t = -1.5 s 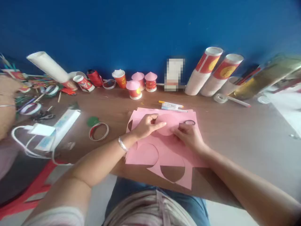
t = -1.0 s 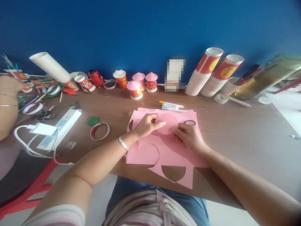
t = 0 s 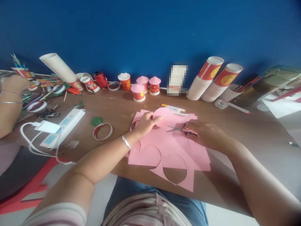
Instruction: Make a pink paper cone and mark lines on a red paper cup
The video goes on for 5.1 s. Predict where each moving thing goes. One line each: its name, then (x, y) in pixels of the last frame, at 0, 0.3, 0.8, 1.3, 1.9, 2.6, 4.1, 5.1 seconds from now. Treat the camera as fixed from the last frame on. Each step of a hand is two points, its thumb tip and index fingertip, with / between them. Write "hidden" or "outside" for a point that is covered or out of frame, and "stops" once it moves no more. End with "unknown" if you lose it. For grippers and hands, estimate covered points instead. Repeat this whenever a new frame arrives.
black-handled scissors: (183, 129) (183, 129) (186, 127) (184, 128) (182, 130) (181, 130) (181, 130) (189, 136)
left hand: (165, 117)/(158, 120) (163, 116)/(159, 119) (164, 115)/(161, 118) (164, 114)/(160, 120) (166, 116)/(159, 122) (165, 116)/(157, 122) (165, 116)/(162, 120) (159, 115)/(156, 108)
right hand: (188, 133)/(184, 131) (192, 133)/(186, 128) (195, 130)/(187, 126) (183, 135)/(179, 127) (182, 136)/(177, 131) (184, 135)/(177, 130) (183, 135)/(176, 130) (195, 133)/(187, 132)

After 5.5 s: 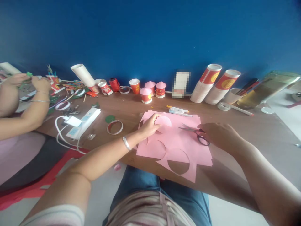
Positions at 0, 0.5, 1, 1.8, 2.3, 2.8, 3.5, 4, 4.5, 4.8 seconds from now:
pink paper circle: (163, 124) (162, 131) (162, 131) (162, 131) hidden hidden hidden hidden hidden hidden
white glue stick: (177, 110) (177, 110) (177, 110) (177, 110) (177, 110) (177, 110) (177, 110) (177, 110) (172, 108) (171, 106)
left hand: (161, 126)/(162, 118) (158, 133)/(162, 128) (146, 134)/(148, 134) (152, 138)/(153, 135) (163, 117)/(167, 117) (169, 119)/(167, 118) (167, 118)/(163, 119) (162, 115)/(161, 118) (163, 120)/(163, 122) (169, 118)/(165, 111)
right hand: (201, 132)/(200, 132) (185, 137)/(185, 136) (178, 134)/(176, 132) (178, 141)/(182, 140) (188, 115)/(186, 118) (184, 116)/(183, 116) (183, 116)/(183, 116) (187, 113)/(185, 116) (177, 109)/(176, 110) (170, 112)/(172, 112)

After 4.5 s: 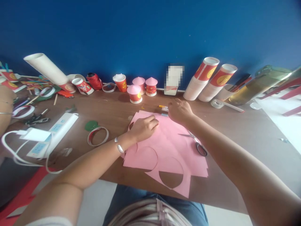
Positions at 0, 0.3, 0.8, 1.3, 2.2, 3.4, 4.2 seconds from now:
white glue stick: (166, 110) (167, 113) (170, 124) (166, 126) (153, 115) (165, 127) (165, 128)
left hand: (156, 123)/(156, 126) (163, 123)/(158, 114) (165, 128)/(163, 125) (164, 129)/(162, 125) (158, 117)/(156, 117) (163, 129)/(162, 128) (163, 130)/(160, 129)
right hand: (171, 109)/(169, 110) (164, 116)/(167, 115) (169, 124)/(171, 123) (169, 125)/(163, 127) (174, 124)/(170, 118) (171, 124)/(169, 130) (172, 126)/(168, 126)

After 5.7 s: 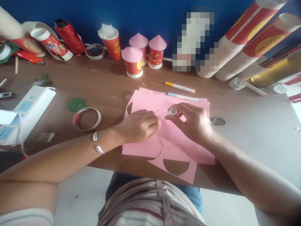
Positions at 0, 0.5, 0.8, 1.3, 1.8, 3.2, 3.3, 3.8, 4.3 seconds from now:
white glue stick: (174, 112) (170, 113) (173, 112) (178, 111) (170, 113) (186, 110) (187, 113) (185, 111) (183, 110)
left hand: (157, 125)/(154, 127) (157, 125)/(155, 127) (157, 125)/(153, 128) (157, 125)/(154, 127) (156, 125)/(156, 127) (183, 129)/(181, 105) (192, 120)/(189, 107) (184, 114)/(186, 108) (183, 114)/(182, 109)
right hand: (166, 114)/(170, 115) (164, 115)/(167, 115) (166, 114)/(169, 115) (172, 113)/(175, 114) (163, 115)/(166, 115) (197, 105)/(185, 107) (204, 105)/(187, 109) (195, 114)/(192, 109) (196, 111)/(193, 108)

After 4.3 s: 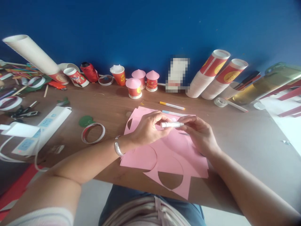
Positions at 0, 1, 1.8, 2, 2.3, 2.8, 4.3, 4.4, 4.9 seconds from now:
pink paper circle: hidden hidden hidden (163, 129) (163, 131) (164, 131) (168, 131) stops
white glue stick: (172, 125) (194, 110) (177, 117) (179, 117) (179, 120) stops
left hand: (172, 128)/(171, 124) (176, 117)/(172, 115) (164, 121)/(163, 112) (155, 136)/(157, 122) (155, 140)/(155, 128) (156, 141)/(153, 128) (167, 125)/(165, 120) (168, 125)/(165, 120) (170, 126)/(167, 122)
right hand: (181, 126)/(181, 123) (199, 112)/(198, 113) (182, 120)/(180, 118) (185, 118)/(181, 116) (168, 136)/(169, 128) (166, 139)/(169, 134) (174, 129)/(177, 133) (174, 128)/(177, 133) (174, 129)/(176, 126)

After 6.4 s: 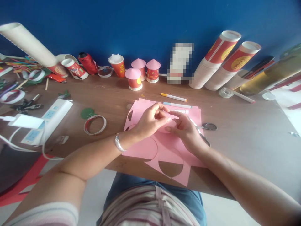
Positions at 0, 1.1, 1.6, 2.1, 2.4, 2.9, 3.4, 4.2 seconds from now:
pink paper circle: (167, 123) (172, 121) (169, 121) (168, 122) (169, 123) (168, 119) (166, 120) (166, 116)
left hand: (171, 119)/(167, 113) (171, 123)/(169, 113) (167, 120)/(168, 111) (168, 118)/(168, 111) (170, 120)/(169, 112) (167, 116)/(165, 109) (166, 113)/(163, 109) (166, 111)/(159, 115)
right hand: (165, 126)/(167, 113) (180, 114)/(177, 110) (185, 111)/(176, 111) (171, 123)/(174, 127) (168, 126)/(179, 132) (177, 117)/(176, 123) (182, 112)/(173, 121) (180, 114)/(175, 117)

